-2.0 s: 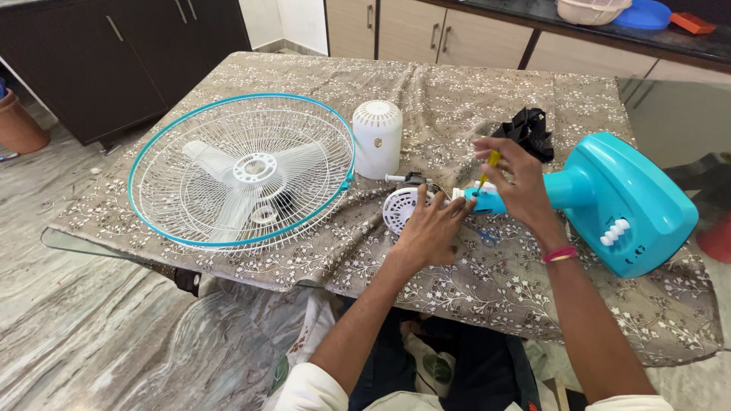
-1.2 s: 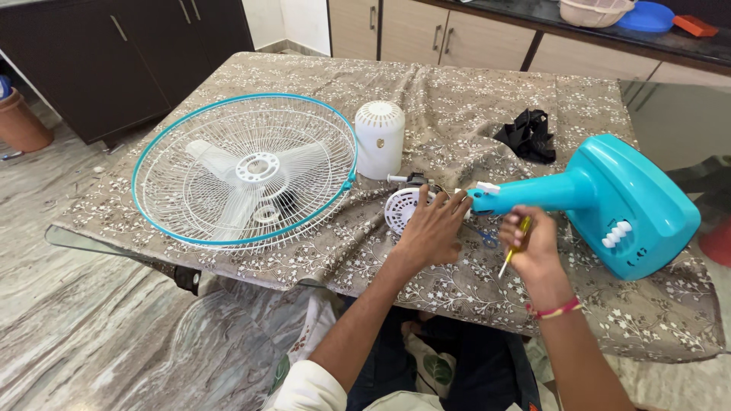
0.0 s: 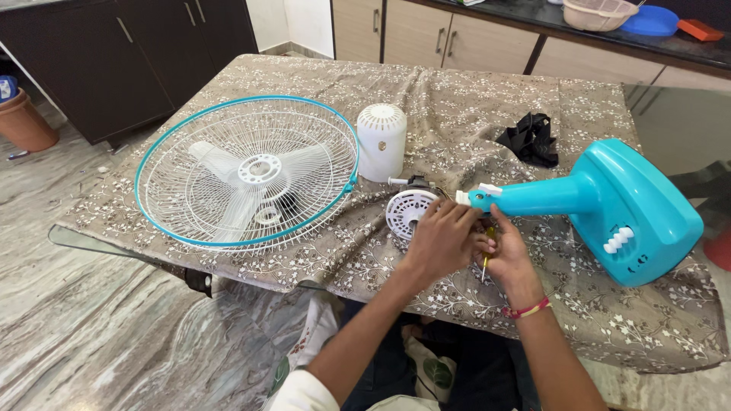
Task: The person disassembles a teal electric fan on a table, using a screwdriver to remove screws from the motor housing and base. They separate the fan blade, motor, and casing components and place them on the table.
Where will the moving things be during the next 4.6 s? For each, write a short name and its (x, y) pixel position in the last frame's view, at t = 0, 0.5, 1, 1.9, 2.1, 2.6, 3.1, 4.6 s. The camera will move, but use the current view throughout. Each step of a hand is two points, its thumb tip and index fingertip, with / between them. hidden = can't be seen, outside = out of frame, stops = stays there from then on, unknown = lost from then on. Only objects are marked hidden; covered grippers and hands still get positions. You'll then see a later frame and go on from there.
yellow screwdriver: (488, 248) (513, 253) (525, 214) (492, 169) stops
left hand: (471, 238)/(478, 207) (473, 226)/(489, 230) (467, 218)/(478, 219) (474, 228)/(477, 220) stops
right hand: (494, 204)/(480, 215) (502, 226)/(502, 233) (522, 202)/(528, 200) (486, 158)/(488, 136) (485, 158)/(480, 132) (485, 164)/(479, 145) (482, 168)/(482, 145) (489, 164)/(488, 142)

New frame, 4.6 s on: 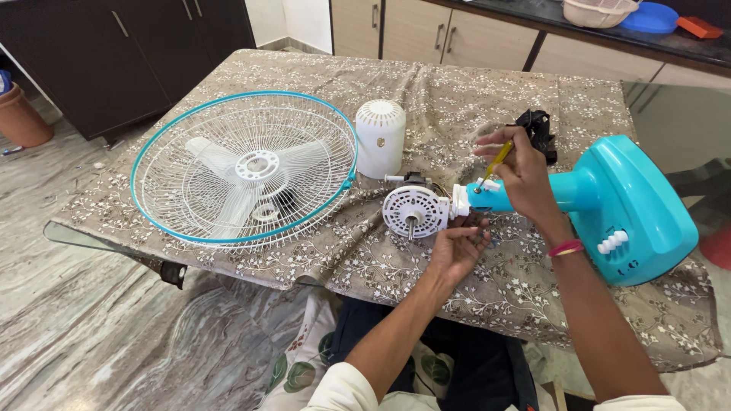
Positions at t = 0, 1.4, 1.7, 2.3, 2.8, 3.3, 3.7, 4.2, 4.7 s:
right hand: (492, 160)/(491, 138) (473, 198)/(478, 185) (475, 195)/(474, 186) (482, 187)/(478, 179) (476, 198)/(484, 182) (485, 195)/(474, 180) (477, 196)/(478, 179) (483, 200)/(474, 195) (478, 197)/(473, 183)

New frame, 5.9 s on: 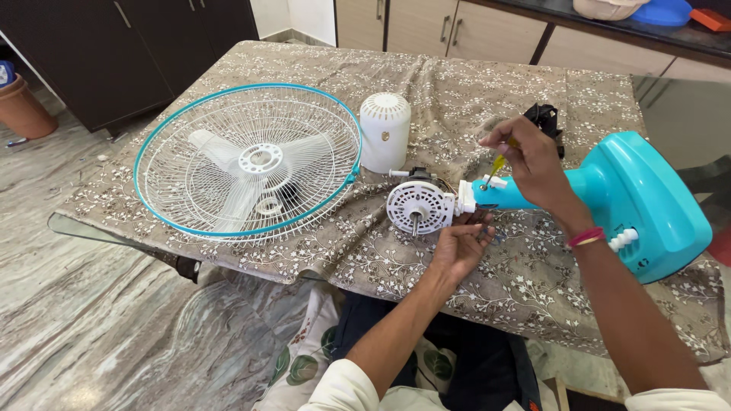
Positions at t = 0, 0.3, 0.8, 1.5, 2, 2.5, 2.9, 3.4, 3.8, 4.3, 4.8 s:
yellow screwdriver: (500, 162) (497, 162) (495, 163) (493, 159) (507, 156) (499, 173) (494, 180) (496, 181) (493, 180) (487, 187) (486, 185)
right hand: (502, 143)/(496, 138) (496, 146)/(490, 140) (492, 151)/(486, 144) (486, 158)/(485, 139) (507, 151)/(488, 126) (487, 183)/(481, 172) (492, 199)/(482, 183) (493, 201)/(480, 181) (487, 196)/(479, 181) (486, 194)/(476, 178) (475, 194)/(473, 175)

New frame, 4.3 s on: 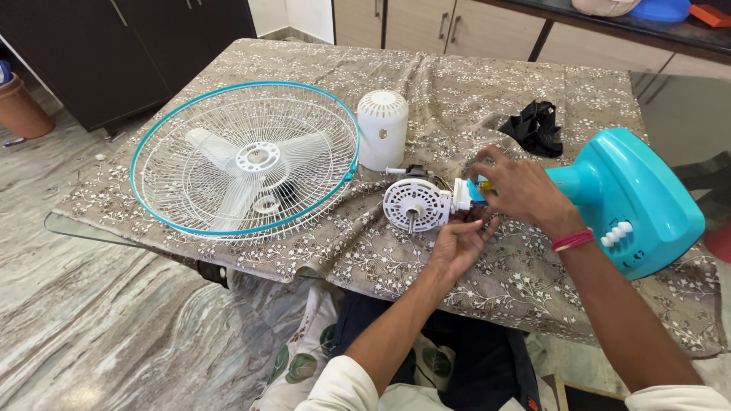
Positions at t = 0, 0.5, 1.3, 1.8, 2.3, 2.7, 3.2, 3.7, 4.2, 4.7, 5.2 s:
yellow screwdriver: (485, 185) (485, 183) (480, 184) (479, 175) (479, 166) (481, 166) (487, 165) (489, 176) (517, 179) (522, 221) (524, 241)
left hand: (480, 222)/(476, 200) (480, 225)/(477, 198) (480, 223)/(480, 195) (478, 222)/(480, 193) (479, 222)/(481, 191) (479, 222)/(483, 190) (481, 227)/(485, 191) (481, 225)/(483, 191) (489, 223)/(498, 210) (485, 217)/(489, 210) (510, 247)/(507, 246)
right hand: (485, 192)/(475, 176) (474, 192)/(471, 173) (478, 189)/(473, 168) (474, 182)/(469, 165) (465, 172)/(482, 162) (466, 173)/(478, 166) (478, 193)/(477, 173) (474, 184)/(472, 171) (502, 181)/(506, 173) (496, 219)/(501, 212) (516, 239)/(515, 217)

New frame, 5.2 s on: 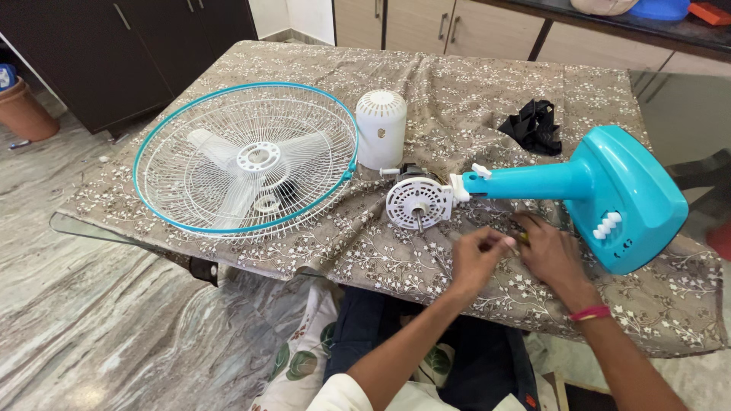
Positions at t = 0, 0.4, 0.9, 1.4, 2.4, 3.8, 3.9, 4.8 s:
yellow screwdriver: (523, 239) (565, 248) (557, 243) (523, 238) (416, 206) (418, 219) (419, 215) (423, 222)
left hand: (509, 245)/(506, 244) (577, 271)/(574, 269) (494, 264)/(502, 255) (456, 265)/(453, 255) (389, 211)/(392, 201) (384, 210)/(386, 205) (387, 212)/(389, 206) (381, 207)/(383, 201)
right hand: (515, 237)/(514, 215) (546, 251)/(546, 221) (550, 245)/(548, 228) (518, 241)/(509, 230) (395, 209)/(392, 199) (392, 219)/(395, 207) (390, 213)/(396, 205) (391, 216)/(408, 214)

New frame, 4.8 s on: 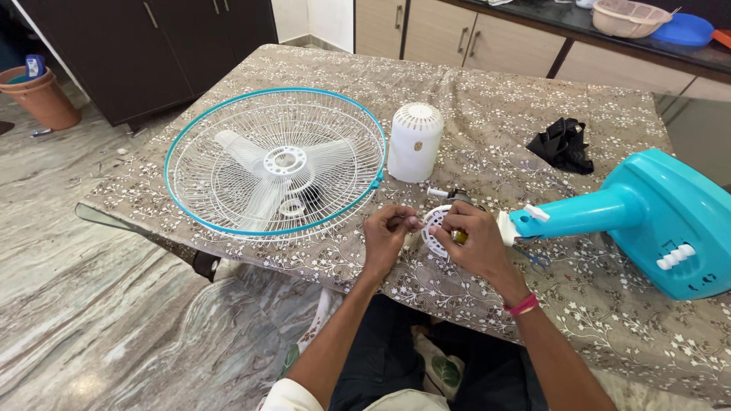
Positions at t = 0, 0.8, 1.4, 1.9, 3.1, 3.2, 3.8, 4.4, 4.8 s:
yellow screwdriver: (458, 236) (455, 240) (454, 239) (459, 242) hidden hidden (564, 252) (531, 249) (532, 241)
fan motor with white perforated plate: (448, 228) (448, 228) (448, 228) (448, 228) (473, 222) (474, 222) (478, 219) (474, 205) (480, 216)
small metal bolt: (411, 221) (401, 219) (404, 220) (379, 217) hidden hidden hidden hidden hidden
left hand: (413, 219)/(414, 213) (412, 219)/(410, 212) (412, 221)/(410, 214) (389, 215)/(389, 211) (454, 252)/(444, 194) (463, 252)/(449, 191) (472, 241)/(453, 185) (469, 231)/(446, 178) (471, 239)/(452, 182)
right hand: (426, 229)/(443, 228) (422, 235)/(433, 235) (427, 242)/(430, 209) (430, 240)/(442, 240) (487, 238)/(479, 225) (487, 236)/(479, 225) (560, 234)/(575, 228) (526, 242)/(532, 231) (541, 242)/(556, 236)

